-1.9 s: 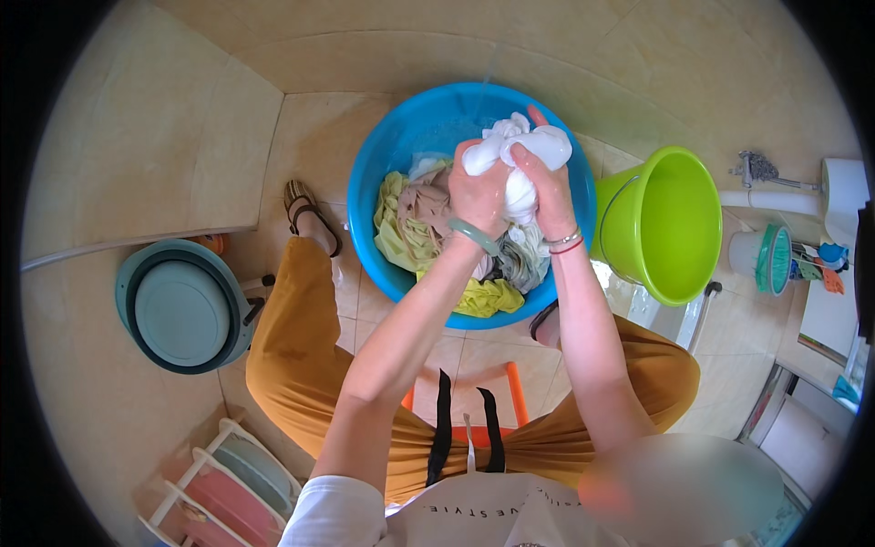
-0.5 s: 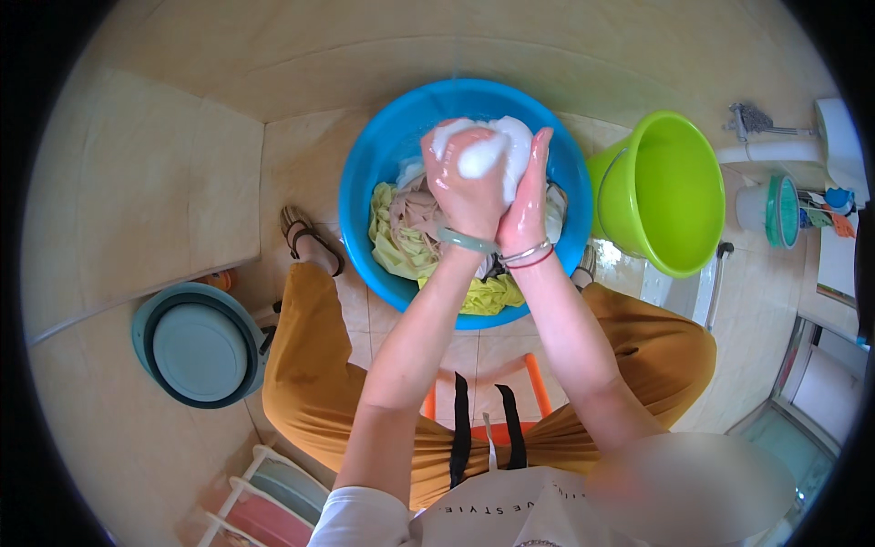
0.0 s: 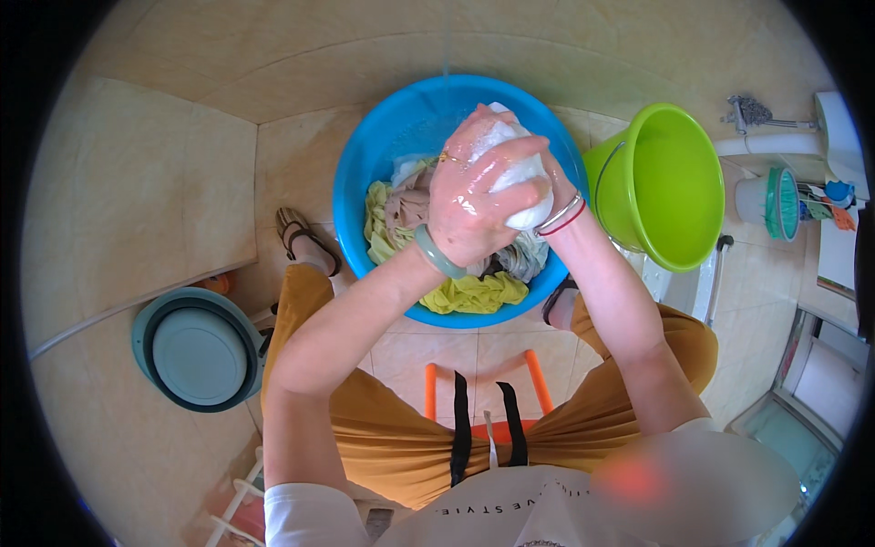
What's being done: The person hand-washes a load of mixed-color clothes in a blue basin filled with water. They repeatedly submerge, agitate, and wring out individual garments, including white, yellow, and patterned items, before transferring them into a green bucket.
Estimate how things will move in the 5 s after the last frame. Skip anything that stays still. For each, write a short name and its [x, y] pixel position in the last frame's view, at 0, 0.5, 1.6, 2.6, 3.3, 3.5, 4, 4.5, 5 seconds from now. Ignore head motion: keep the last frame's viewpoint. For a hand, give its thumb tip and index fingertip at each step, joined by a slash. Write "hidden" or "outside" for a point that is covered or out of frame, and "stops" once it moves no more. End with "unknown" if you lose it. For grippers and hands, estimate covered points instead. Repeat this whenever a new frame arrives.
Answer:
white garment: [517, 164] [504, 152] [459, 152] [536, 162] [520, 134] [593, 130] [704, 168] [635, 194] hidden
dusty pink garment: [407, 205] [407, 205] [407, 205] [407, 205] [407, 205] [407, 205] [407, 205] [407, 205] [439, 214]
left hand: [524, 207]/[538, 194] [524, 246]/[542, 236] [436, 118]/[438, 119] [505, 152]/[489, 127] [475, 101]/[486, 71] [576, 83]/[556, 39] [710, 159]/[680, 115] [492, 165]/[491, 154] [407, 222]/[409, 190]
right hand: [505, 109]/[480, 126] [468, 122]/[470, 139] [474, 118]/[468, 116] [561, 104]/[551, 115] [548, 151]/[548, 77] [641, 107]/[619, 75] [725, 165]/[720, 143] [644, 167]/[642, 155] [472, 207]/[470, 192]

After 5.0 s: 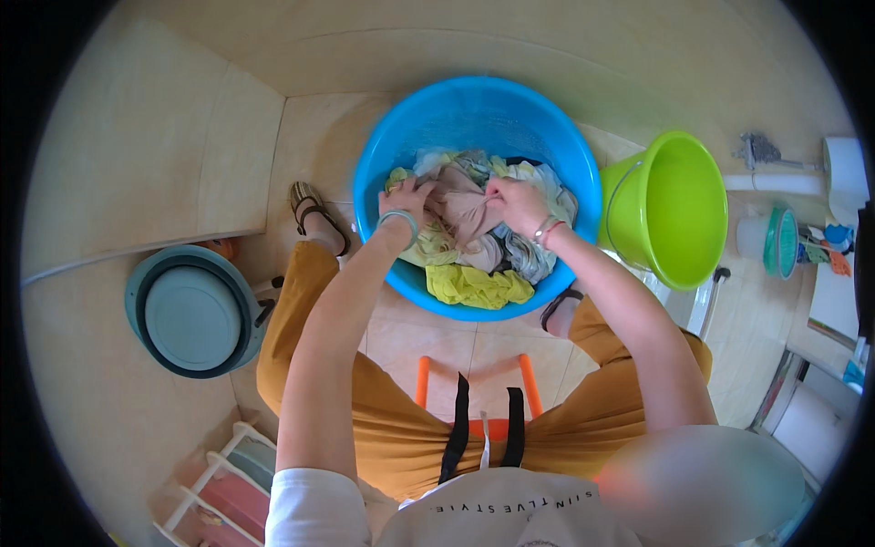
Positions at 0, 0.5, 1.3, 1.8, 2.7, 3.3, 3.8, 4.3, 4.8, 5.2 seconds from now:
dusty pink garment: [461, 205] [464, 123] [457, 134] [435, 127] [473, 138] [471, 124] [535, 159] [512, 148] [502, 153] [499, 154]
left hand: [423, 212]/[429, 182] [456, 145]/[457, 131] [477, 128]/[475, 122] [470, 119]/[488, 121] [477, 139]/[466, 130] [462, 115]/[484, 107] [525, 148]/[518, 111] [492, 129]/[503, 128] [481, 120]/[501, 133] [488, 131]/[498, 144]
right hand: [490, 206]/[489, 190] [511, 135]/[518, 116] [481, 137]/[483, 130] [444, 134]/[456, 135] [496, 144]/[498, 140] [517, 124]/[523, 118] [550, 142]/[524, 131] [527, 126]/[519, 111] [512, 123]/[509, 138] [513, 128]/[503, 146]

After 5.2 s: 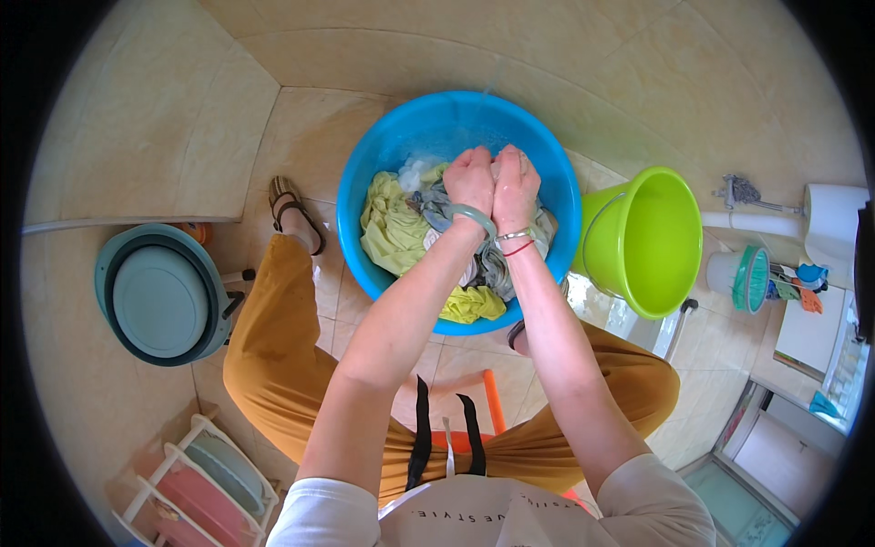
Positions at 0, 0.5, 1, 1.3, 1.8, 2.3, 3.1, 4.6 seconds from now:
dusty pink garment: [494, 171] [479, 177] [578, 167] [665, 211] [630, 225] [651, 238] [625, 236] hidden
white shirt with pale yellow sleeves: [543, 230] [543, 230] [543, 230] [543, 230] [543, 230] [543, 230] [516, 237] [483, 156]
left hand: [484, 147]/[492, 160] [451, 139]/[470, 147] [560, 139]/[568, 145] [645, 194]/[642, 186] [602, 186]/[609, 196] [654, 199]/[650, 209] [488, 192]/[491, 187] [470, 172]/[476, 151]
right hand: [510, 147]/[497, 164] [503, 159]/[492, 152] [612, 157]/[602, 153] [688, 214]/[682, 213] [648, 223]/[649, 224] [672, 225]/[675, 225] [530, 230]/[537, 230] [471, 182]/[484, 157]

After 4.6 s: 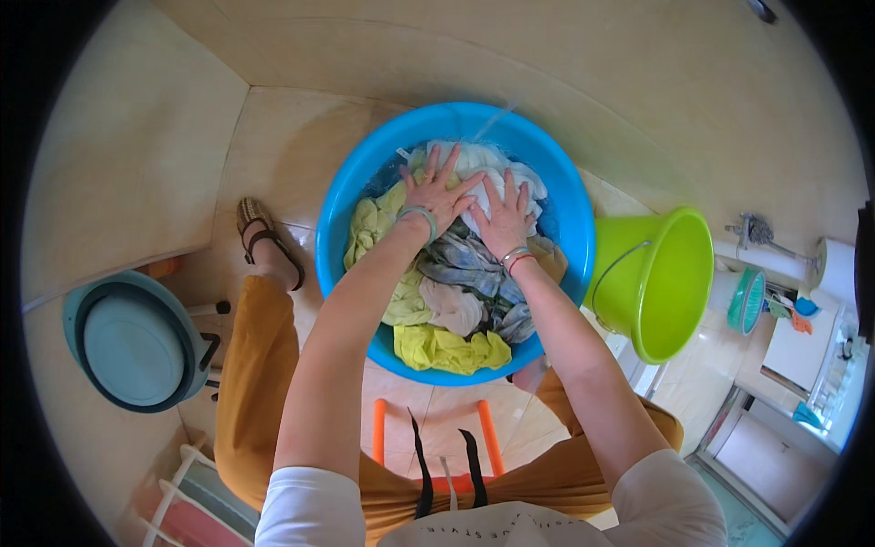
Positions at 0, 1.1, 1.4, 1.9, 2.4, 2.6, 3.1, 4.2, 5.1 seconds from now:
white shirt with pale yellow sleeves: [485, 178] [462, 171] [462, 172] [472, 168] [455, 162] [465, 176] [494, 175] [460, 168] [545, 228]
left hand: [471, 199]/[478, 172] [455, 172]/[455, 162] [437, 200]/[456, 194] [467, 201]/[474, 177] [463, 167]/[455, 171] [465, 167]/[464, 162] [434, 188]/[447, 186] [464, 171]/[453, 168] [515, 229]/[529, 191]
right hand: [470, 208]/[486, 178] [510, 181]/[512, 171] [536, 204]/[531, 198] [472, 209]/[476, 182] [484, 183]/[489, 184] [488, 177]/[491, 176] [566, 202]/[570, 197] [481, 187]/[490, 179] [515, 201]/[514, 176]

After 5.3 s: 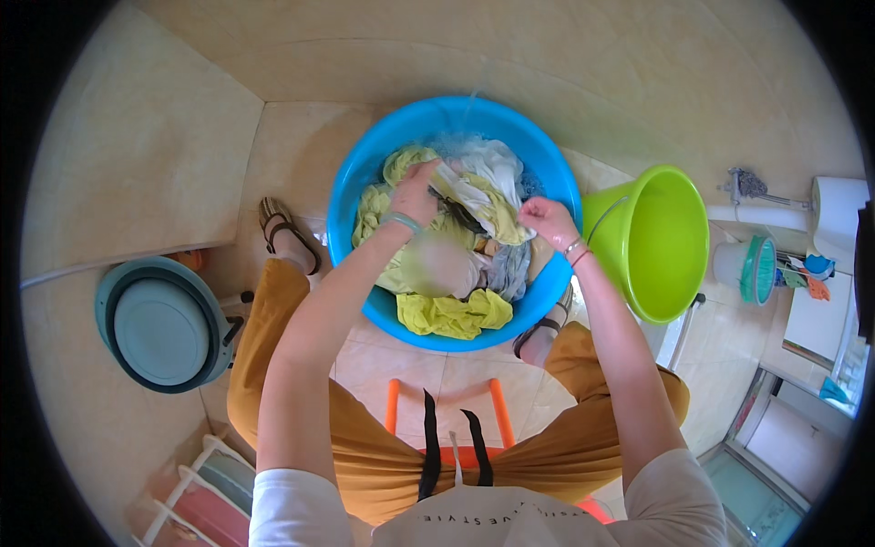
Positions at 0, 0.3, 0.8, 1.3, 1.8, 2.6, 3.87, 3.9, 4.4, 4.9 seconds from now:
white shirt with pale yellow sleeves: [481, 185] [480, 177] [485, 175] [488, 167] [495, 171] [623, 120] [457, 162] [457, 161] [454, 152] [464, 141]
left hand: [438, 201]/[446, 164] [427, 191]/[445, 157] [443, 157]/[433, 146] [462, 168]/[458, 145] [412, 143]/[414, 140] outside [437, 187]/[429, 170] [438, 186]/[430, 171] [436, 168]/[434, 164] [461, 139]/[453, 113]
right hand: [512, 216]/[516, 209] [484, 223]/[496, 184] [531, 196]/[542, 166] [526, 173]/[532, 164] [600, 141]/[596, 136] [758, 78]/[730, 36] [452, 193]/[456, 167] [455, 191]/[456, 166] [459, 170]/[462, 162] [482, 132]/[484, 124]

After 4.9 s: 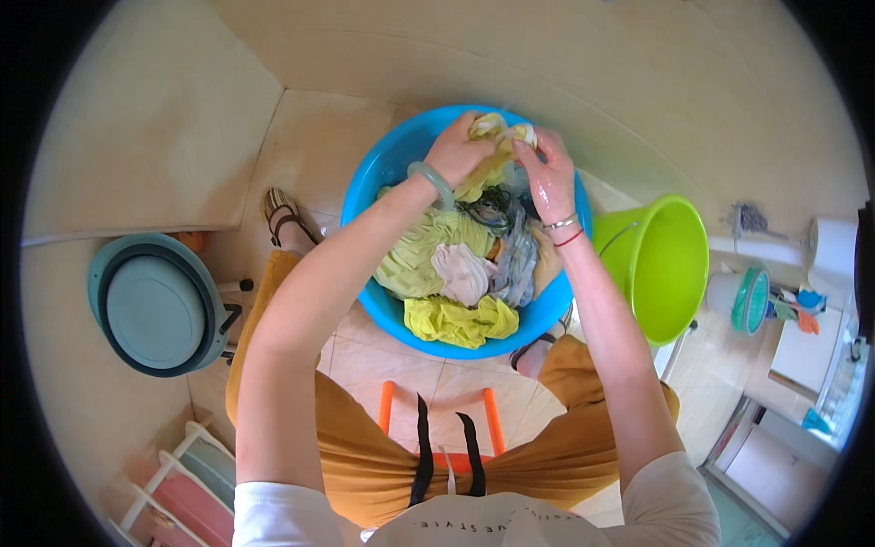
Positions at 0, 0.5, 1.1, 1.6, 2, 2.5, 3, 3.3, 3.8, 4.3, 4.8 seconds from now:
white shirt with pale yellow sleeves: [495, 150] [539, 153] [479, 159] [531, 162] [503, 209] [515, 223] [497, 254] [509, 247] [499, 219] [493, 259] [466, 263]
left hand: [493, 148]/[486, 121] [569, 108]/[547, 86] [506, 101]/[495, 88] [450, 167]/[420, 149] [465, 197]/[504, 212] [502, 203]/[536, 196] [484, 240]/[537, 246] [532, 263]/[539, 269] [513, 277]/[502, 262] [481, 217]/[493, 229] [501, 211]/[528, 217]
right hand: [515, 145]/[517, 136] [563, 177]/[589, 131] [512, 190]/[515, 179] [577, 160]/[585, 151] [519, 239]/[530, 221] [526, 254]/[496, 237] [507, 223]/[493, 205] [503, 201]/[490, 214] [475, 212]/[481, 225] [476, 265]/[490, 246] [484, 219]/[497, 180]

